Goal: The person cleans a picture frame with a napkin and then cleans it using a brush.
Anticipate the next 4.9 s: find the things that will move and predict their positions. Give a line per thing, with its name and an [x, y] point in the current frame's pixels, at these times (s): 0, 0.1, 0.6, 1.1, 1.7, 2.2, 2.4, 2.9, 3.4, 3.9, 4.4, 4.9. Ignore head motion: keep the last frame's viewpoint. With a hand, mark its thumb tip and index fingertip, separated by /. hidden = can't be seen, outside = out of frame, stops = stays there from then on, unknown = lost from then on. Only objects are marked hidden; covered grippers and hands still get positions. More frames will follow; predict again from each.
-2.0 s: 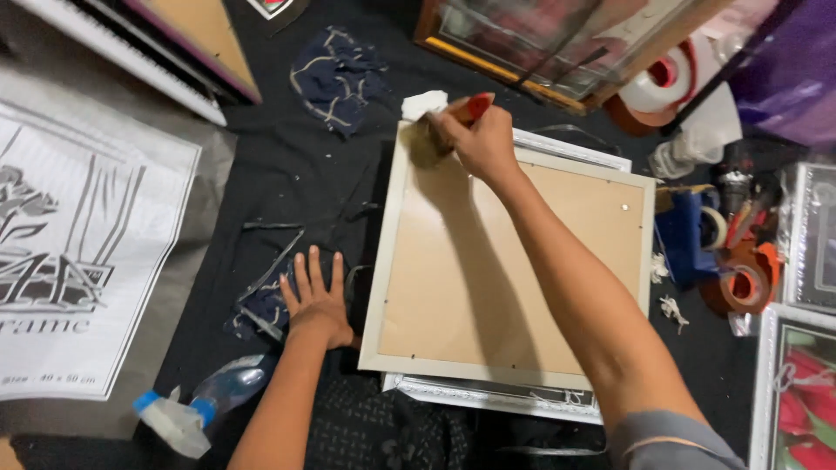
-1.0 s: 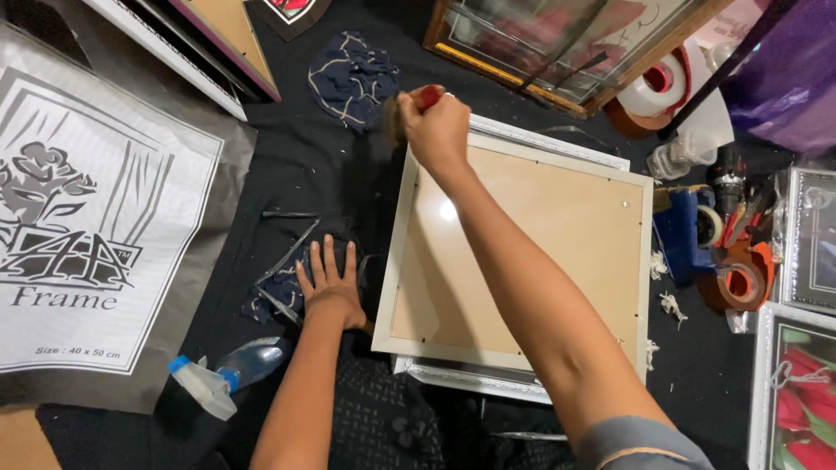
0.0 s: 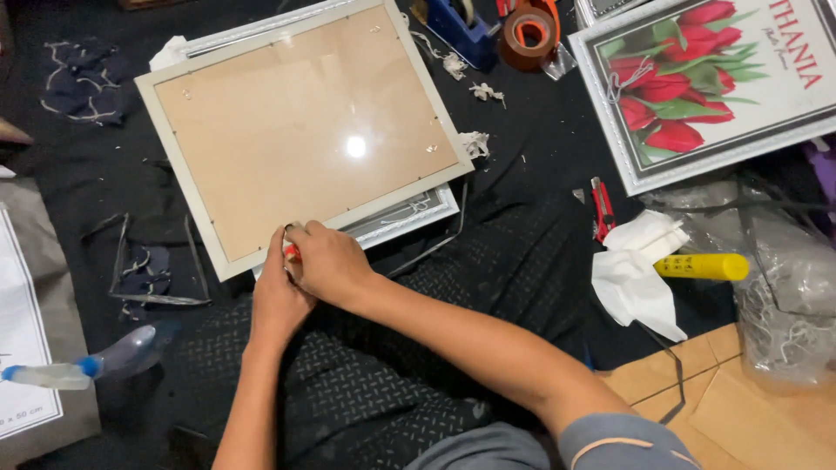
wooden paintbrush with red tip: [291, 244] [317, 251] [426, 180] [217, 264] [181, 260] [399, 196] [424, 183] [197, 224] [330, 163] [303, 147] [197, 184] [404, 109]
cream picture frame with tan backing: [303, 131] [303, 131] [303, 131] [305, 131] [319, 128] [307, 142] [307, 140] [319, 134] [319, 140] [319, 139] stops
left hand: [318, 281]/[281, 228] [346, 260]/[312, 219] [467, 167]/[449, 147] [234, 255]/[210, 245] [207, 238]/[219, 271] [426, 181]/[410, 181] [439, 179]/[426, 176] [225, 203]/[206, 214] [345, 159]/[339, 175] [328, 135]/[311, 131] [221, 178]/[196, 178] [434, 103]/[412, 97]
right hand: [291, 265]/[290, 243] [316, 266]/[310, 244] [439, 103]/[441, 102] [425, 103]/[424, 113] [442, 119]/[448, 129] [446, 133]/[448, 139] [435, 131]/[443, 136] [437, 123]/[443, 123] [440, 124]/[442, 124] [458, 113]/[457, 122] [452, 114]/[448, 130] [454, 106]/[446, 119]

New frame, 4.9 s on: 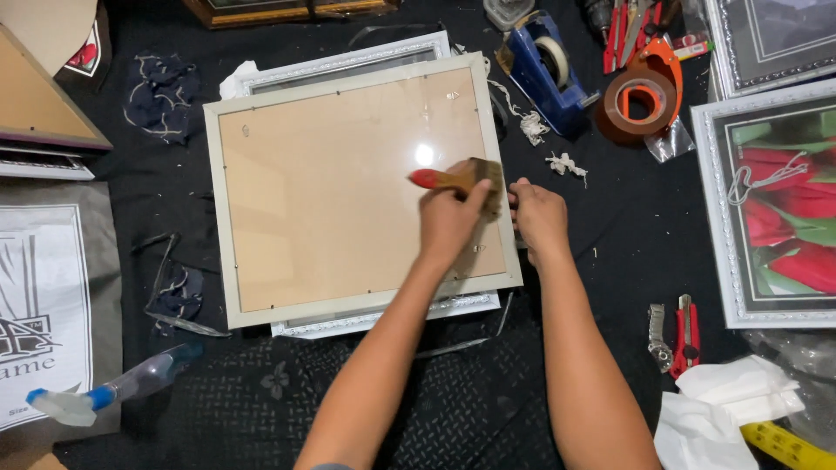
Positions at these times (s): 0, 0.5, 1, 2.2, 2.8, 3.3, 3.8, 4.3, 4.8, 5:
wooden paintbrush with red tip: [460, 181] [164, 214] [459, 144] [221, 149] [441, 92] [220, 87] [403, 67] [129, 158] [198, 314] [216, 239]
left hand: [494, 184]/[473, 167] [179, 207]/[165, 221] [481, 148]/[464, 131] [245, 148]/[228, 162] [473, 101]/[454, 92] [259, 84]/[230, 78] [425, 74]/[407, 81] [161, 156]/[127, 156] [232, 329]/[213, 314] [237, 259]/[223, 246]
right hand: [520, 184]/[509, 193] [495, 190]/[504, 183] [504, 190]/[507, 182] [492, 202]/[498, 192] [497, 201]/[503, 188] [481, 202]/[495, 193] [489, 207]/[497, 197] [496, 210]/[506, 199] stops

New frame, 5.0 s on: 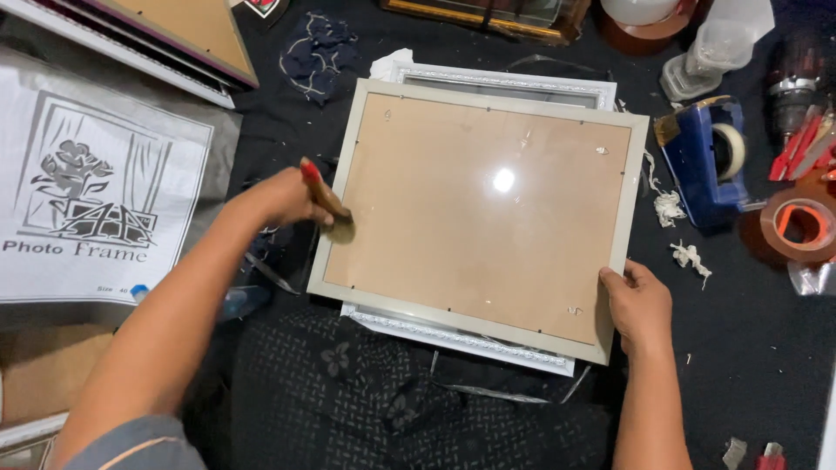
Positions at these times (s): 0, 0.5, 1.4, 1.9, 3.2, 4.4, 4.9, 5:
wooden paintbrush with red tip: [328, 201] [327, 69] [256, 244] [587, 328] [290, 188] [488, 149] [529, 103] [414, 78]
left hand: [341, 227]/[329, 209] [346, 77]/[337, 73] [273, 245]/[255, 225] [605, 338]/[598, 302] [307, 190]/[292, 167] [515, 158]/[501, 121] [546, 114]/[532, 97] [429, 94]/[414, 85]
right hand: [606, 271]/[617, 263] [608, 265]/[604, 262] [628, 254]/[628, 256] [679, 249]/[655, 257] [648, 241]/[631, 252] [657, 246]/[638, 256] stops

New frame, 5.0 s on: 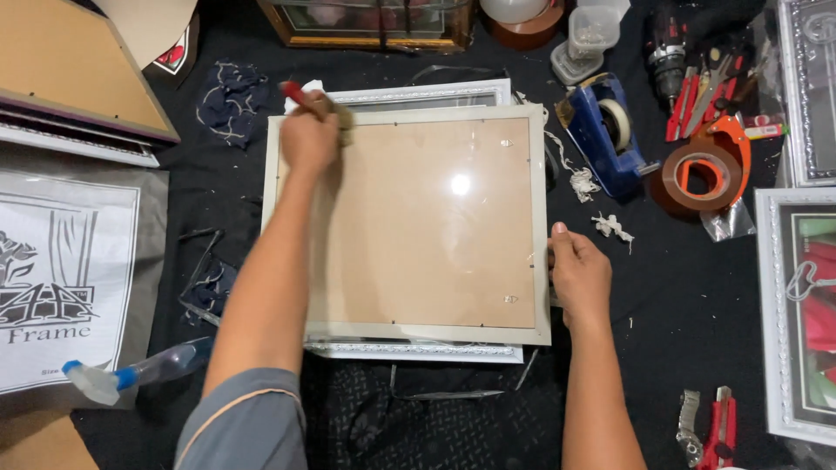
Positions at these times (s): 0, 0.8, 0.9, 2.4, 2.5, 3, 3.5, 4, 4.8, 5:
wooden paintbrush with red tip: [319, 107] [417, 291] [425, 284] [240, 255] [238, 309] [265, 85] [280, 237] [293, 230] [315, 242] [361, 286]
cream picture frame with tan backing: [405, 222] [409, 210] [409, 210] [409, 210] [409, 210] [409, 210] [407, 213] [421, 212] stops
left hand: [336, 119]/[322, 113] [409, 308]/[401, 284] [415, 297]/[401, 281] [217, 212]/[236, 214] [215, 214]/[235, 216] [222, 211]/[241, 213] [230, 212]/[250, 215] [263, 218]/[275, 216] [277, 221]/[283, 222] [274, 221]/[277, 217]
right hand: [558, 224]/[552, 237] [390, 311]/[414, 270] [384, 288]/[403, 264] [237, 265]/[237, 265] [237, 306]/[239, 303] [258, 88]/[254, 80] [275, 247]/[277, 244] [296, 234]/[288, 240] [320, 253]/[310, 256] [358, 293]/[361, 296]

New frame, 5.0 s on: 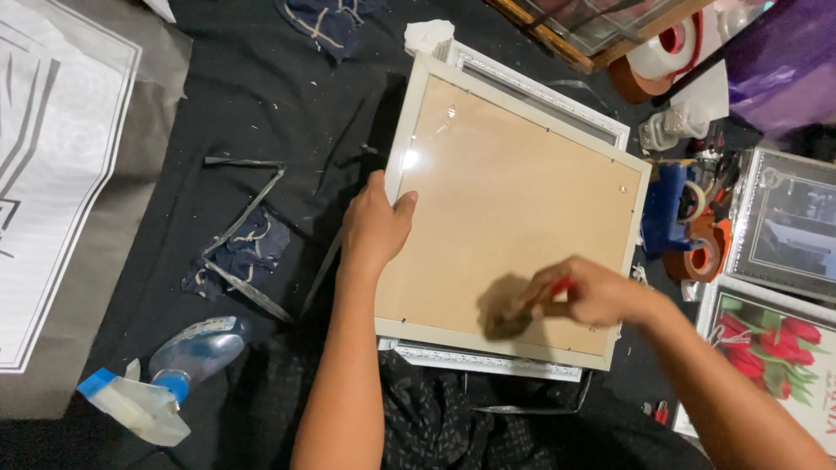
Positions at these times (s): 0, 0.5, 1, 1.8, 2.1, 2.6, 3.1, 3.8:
wooden paintbrush with red tip: [526, 307] [590, 135] [587, 229] [601, 279] [641, 135] [603, 358] [590, 325] [622, 344]
cream picture frame with tan backing: [509, 218] [502, 223] [505, 220] [497, 226] [492, 222] stops
left hand: [410, 194]/[381, 180] [407, 191]/[389, 190] [415, 196]/[385, 183] [425, 193]/[386, 171] [419, 191]/[381, 176] [591, 381]/[574, 356] [593, 345]/[576, 336] [625, 367]/[617, 362]
right hand: [528, 315]/[518, 315] [593, 140]/[582, 132] [590, 235]/[576, 234] [603, 288]/[590, 282] [635, 136]/[632, 123] [601, 366]/[604, 335] [655, 279]/[641, 270] [779, 298]/[737, 280]

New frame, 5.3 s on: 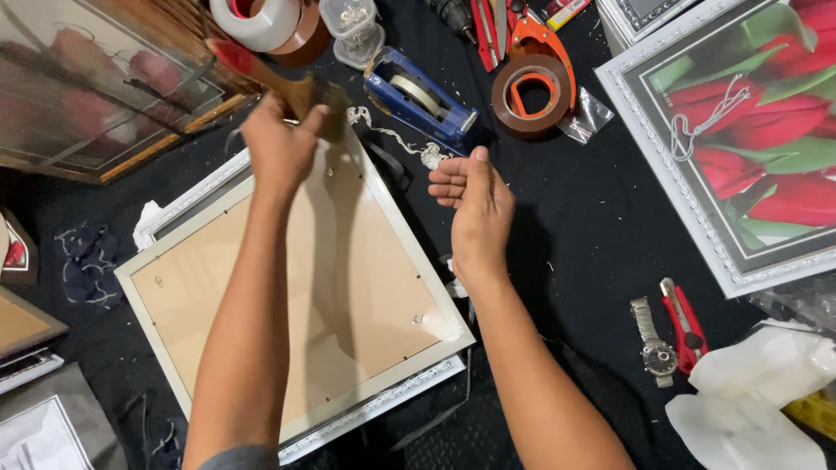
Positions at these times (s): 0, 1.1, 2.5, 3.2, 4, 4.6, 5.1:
wooden paintbrush with red tip: [290, 91] [309, 195] [104, 389] [245, 400] [365, 378] [261, 401] [260, 370]
left hand: [324, 111]/[311, 91] [334, 193]/[319, 192] [123, 377]/[116, 391] [267, 397]/[259, 398] [377, 386]/[363, 362] [285, 398]/[272, 380] [275, 370]/[271, 366]
right hand: [484, 153]/[442, 167] [454, 164]/[425, 181] [449, 175]/[422, 190] [453, 176]/[422, 187] [458, 169]/[429, 180] [453, 172]/[426, 183] [448, 171]/[421, 183]

